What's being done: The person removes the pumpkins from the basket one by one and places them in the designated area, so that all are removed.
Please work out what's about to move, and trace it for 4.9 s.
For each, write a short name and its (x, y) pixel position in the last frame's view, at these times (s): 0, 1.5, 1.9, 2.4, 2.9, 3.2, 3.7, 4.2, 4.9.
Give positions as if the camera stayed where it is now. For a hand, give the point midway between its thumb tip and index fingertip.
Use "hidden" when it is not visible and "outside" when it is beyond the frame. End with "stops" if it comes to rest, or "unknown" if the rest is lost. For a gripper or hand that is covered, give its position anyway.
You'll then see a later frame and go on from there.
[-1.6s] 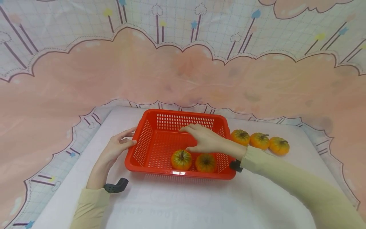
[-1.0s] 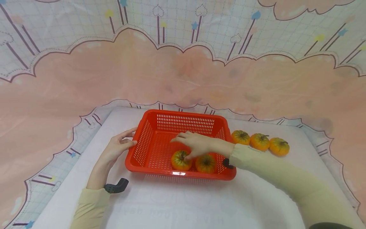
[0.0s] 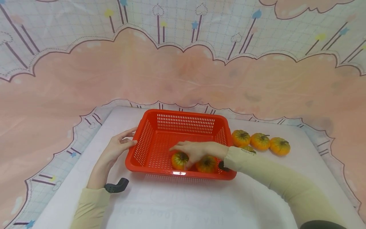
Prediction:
small orange pumpkin: (181, 161) (181, 158) (184, 155) (188, 150) (198, 144) (204, 143) (213, 141) (225, 140) (243, 142)
right hand: (172, 160) (174, 161) (176, 157) (180, 152) (189, 147) (194, 146) (203, 142) (215, 140) (234, 141)

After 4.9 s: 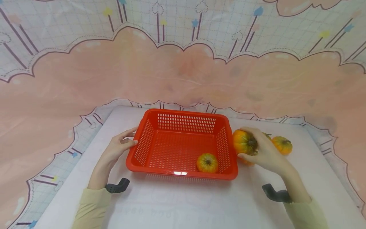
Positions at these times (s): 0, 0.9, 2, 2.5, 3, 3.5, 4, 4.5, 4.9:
small orange pumpkin: (245, 142) (254, 149) (268, 149) (270, 151) (270, 154) (269, 155) (268, 157) stops
right hand: (235, 141) (244, 146) (261, 146) (264, 148) (263, 150) (263, 152) (262, 153) (264, 152) (266, 151)

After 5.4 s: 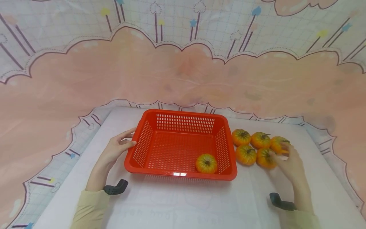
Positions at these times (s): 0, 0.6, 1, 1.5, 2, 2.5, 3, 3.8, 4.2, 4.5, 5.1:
right hand: (271, 147) (273, 140) (267, 136) (258, 131) (248, 129) (235, 127) (220, 130) (201, 144) (197, 152) (196, 156) (195, 163)

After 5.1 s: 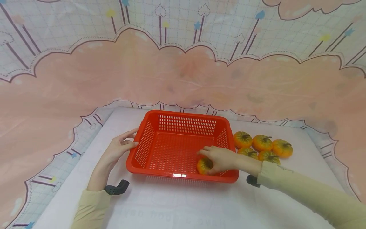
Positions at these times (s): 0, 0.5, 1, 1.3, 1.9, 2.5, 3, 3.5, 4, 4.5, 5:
small orange pumpkin: (206, 166) (207, 166) (205, 164) (206, 164) (205, 163) (206, 158) (210, 153) (215, 149) (222, 146) (230, 144) (236, 143)
right hand: (197, 165) (197, 167) (197, 165) (197, 166) (197, 165) (198, 159) (202, 154) (206, 150) (213, 146) (221, 144) (227, 143)

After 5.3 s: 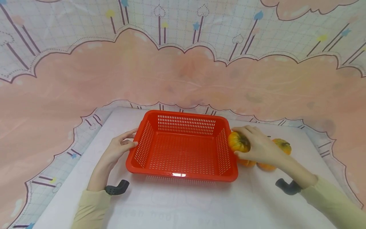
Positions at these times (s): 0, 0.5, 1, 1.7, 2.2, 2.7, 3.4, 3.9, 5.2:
small orange pumpkin: (239, 142) (245, 143) (254, 144) (264, 146) (271, 149) (277, 151) (286, 154) (292, 155) (290, 162)
right hand: (230, 142) (236, 142) (244, 142) (256, 145) (262, 147) (266, 149) (276, 151) (282, 152) (284, 158)

